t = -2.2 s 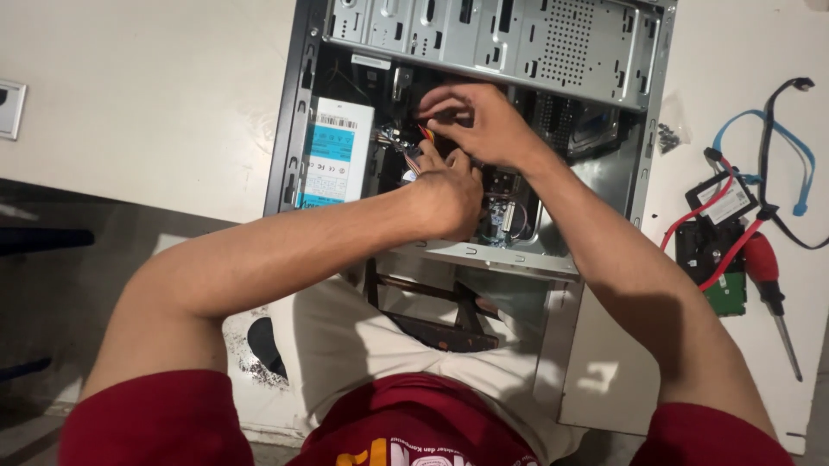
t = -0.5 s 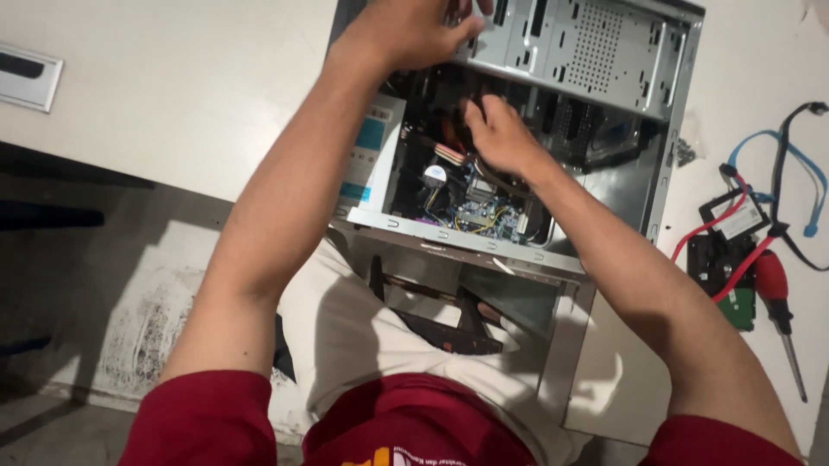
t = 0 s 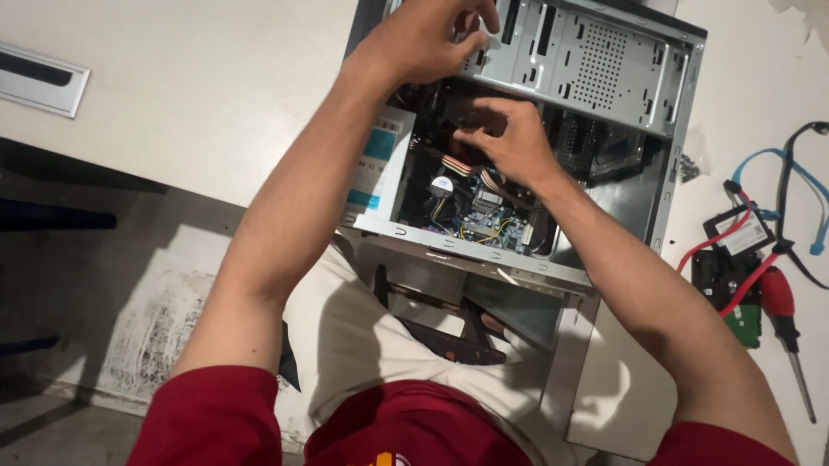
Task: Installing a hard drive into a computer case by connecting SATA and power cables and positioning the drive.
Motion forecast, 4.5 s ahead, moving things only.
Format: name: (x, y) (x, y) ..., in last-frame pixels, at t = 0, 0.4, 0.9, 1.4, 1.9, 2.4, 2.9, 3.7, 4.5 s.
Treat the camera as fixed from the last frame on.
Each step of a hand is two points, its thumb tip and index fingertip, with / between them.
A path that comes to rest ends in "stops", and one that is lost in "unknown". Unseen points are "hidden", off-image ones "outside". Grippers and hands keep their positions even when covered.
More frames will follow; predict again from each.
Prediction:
red SATA cable: (689, 254) (689, 254) (689, 254) (689, 254) (689, 254) (651, 309) (646, 322) (663, 296) (486, 229)
left hand: (486, 36)/(490, 31) (485, 34)/(490, 27) (483, 31)/(492, 23) (566, 153)/(530, 173) (531, 131)/(524, 143) (521, 29)/(546, 28) (513, 27)/(535, 28) (557, 33)/(596, 11) outside
right hand: (457, 136)/(456, 110) (453, 139)/(454, 119) (493, 125)/(513, 148) (754, 277)/(761, 281) (734, 249)/(817, 249) (742, 228)/(742, 229) (744, 239)/(740, 238) (621, 103)/(609, 91) (599, 55)/(589, 31)

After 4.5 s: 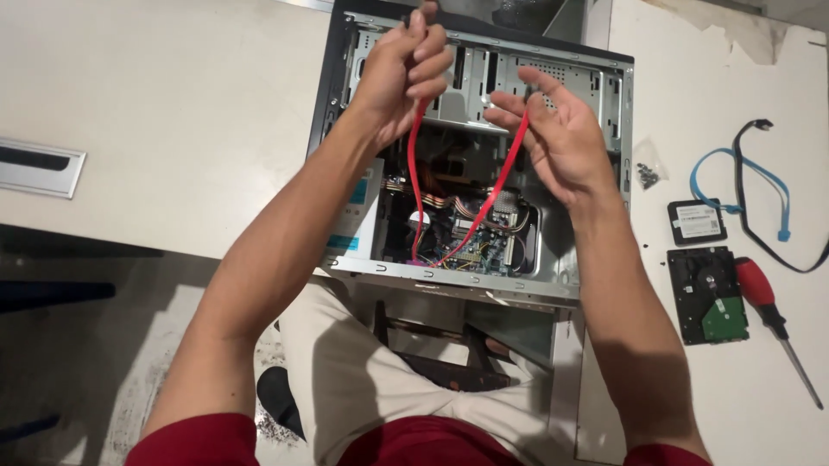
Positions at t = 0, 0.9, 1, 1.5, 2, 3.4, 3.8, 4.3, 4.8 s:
red SATA cable: (447, 256) (465, 253) (457, 253) (387, 258) (363, 251) (379, 248) (376, 247) (373, 237) (365, 233)
left hand: (422, 14)/(438, 9) (488, 99)/(471, 129) (484, 84)/(487, 123) (367, 5)/(373, 30) (428, 51)/(421, 46) (460, 81)/(444, 52) (459, 80)/(445, 51) (459, 79)/(441, 50) (450, 66)/(443, 46)
right hand: (529, 93)/(521, 72) (493, 117)/(500, 94) (497, 113)/(506, 93) (448, 168)/(433, 154) (406, 186)/(410, 185) (404, 179)/(405, 187) (403, 179)/(400, 181) (414, 188)/(425, 187) (407, 180)/(412, 187)

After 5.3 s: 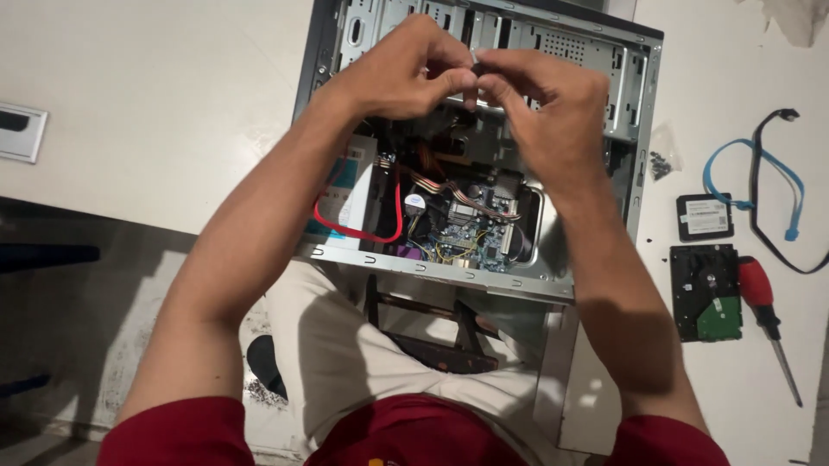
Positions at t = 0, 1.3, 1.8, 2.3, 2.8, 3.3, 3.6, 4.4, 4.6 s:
red SATA cable: (356, 234) (438, 173) (449, 187) (452, 192) (458, 196) (454, 194) (452, 197) (460, 208) (458, 219)
left hand: (488, 79)/(471, 103) (466, 184)/(517, 167) (496, 170)/(490, 183) (500, 172)/(493, 184) (502, 177)/(496, 187) (493, 173)/(496, 188) (497, 176)/(497, 190) (454, 227)/(483, 229) (453, 233)/(480, 236)
right hand: (482, 76)/(488, 48) (525, 180)/(517, 176) (515, 171)/(517, 164) (512, 175)/(518, 166) (508, 175)/(512, 176) (513, 184)/(511, 180) (514, 179)/(512, 176) (508, 187)/(513, 184) (517, 186)/(518, 184)

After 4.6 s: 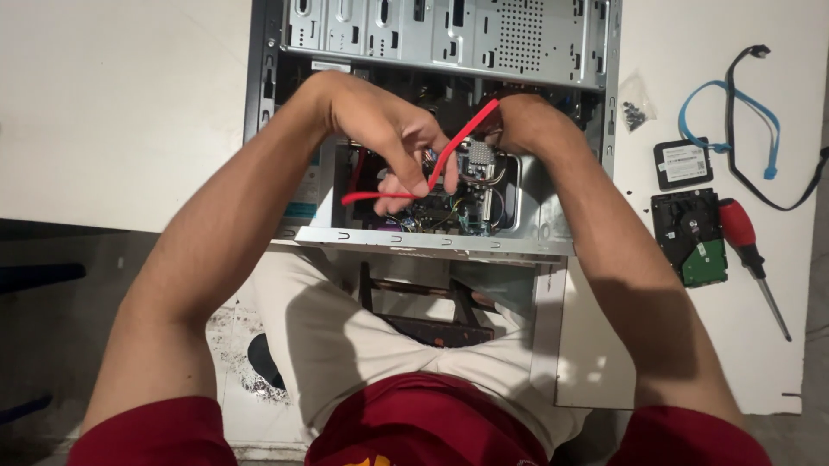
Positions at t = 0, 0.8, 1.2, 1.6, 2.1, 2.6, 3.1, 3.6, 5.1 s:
red SATA cable: (431, 181) (404, 125) (397, 172) (406, 208) (405, 210) (401, 204) (426, 172) stops
left hand: (421, 191)/(452, 193) (416, 146)/(403, 160) (413, 26)/outside (384, 94)/outside (379, 99)/outside (392, 80)/outside (381, 101)/(326, 109) (389, 101)/(340, 111) (384, 100)/(341, 103)
right hand: (492, 146)/(493, 144) (468, 111)/(500, 113) (440, 147)/(443, 129) (424, 169)/(453, 167) (425, 164)/(445, 158) (431, 152)/(443, 148) (713, 84)/(715, 74) (669, 145)/(667, 134) (372, 36)/(372, 38)

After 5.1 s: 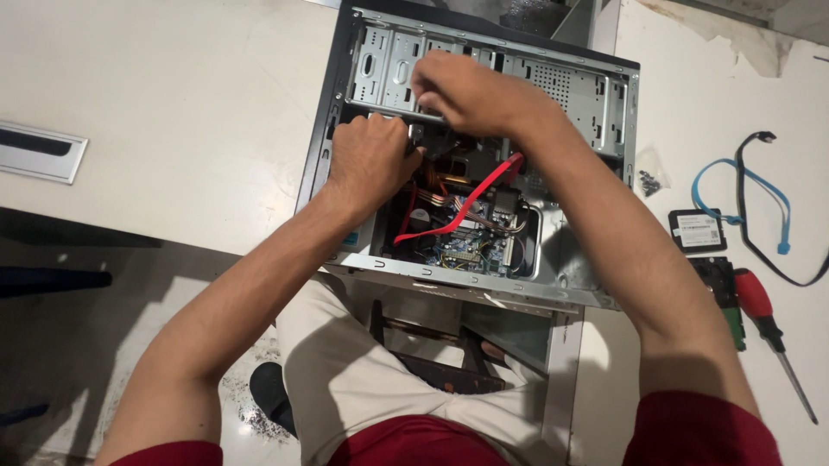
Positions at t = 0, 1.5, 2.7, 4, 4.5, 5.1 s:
red-handled screwdriver: (769, 331) (769, 331) (769, 331) (711, 131) (516, 153) (517, 154)
right hand: (424, 100)/(424, 102) (427, 108)/(424, 102) (667, 130)/(659, 104) (740, 145)/(795, 155) (558, 167)/(576, 149) (562, 167)/(578, 154)

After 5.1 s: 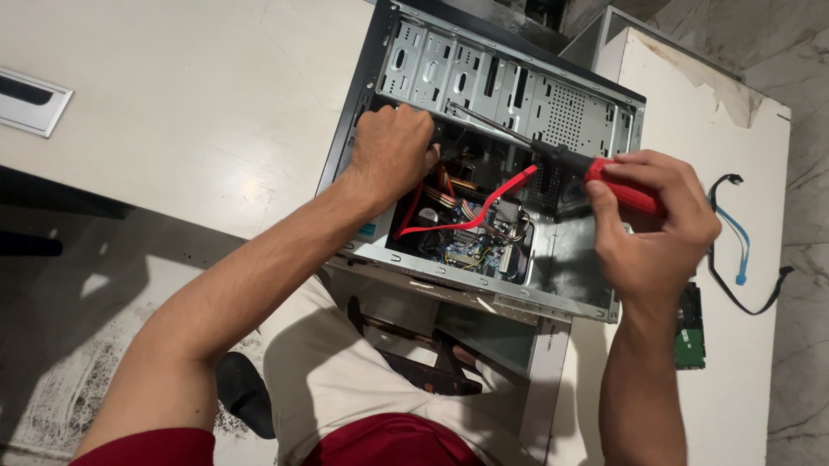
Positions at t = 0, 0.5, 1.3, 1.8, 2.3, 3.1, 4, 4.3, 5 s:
red-handled screwdriver: (573, 162) (599, 186) (617, 216) (618, 218) (619, 225) (606, 246) (593, 262) (588, 260) (527, 262)
left hand: (441, 149)/(410, 151) (449, 144)/(408, 152) (479, 141)/(484, 114) (477, 135)/(484, 122) (479, 146)/(473, 133) (470, 143)/(450, 157) (482, 128)/(483, 137) stops
right hand: (594, 181)/(613, 170) (628, 204)/(644, 199) (658, 235)/(674, 235) (660, 238)/(672, 238) (655, 244)/(672, 242) (622, 266)/(654, 266) (628, 290)/(641, 290) (597, 293)/(630, 289) (548, 291)/(522, 281)

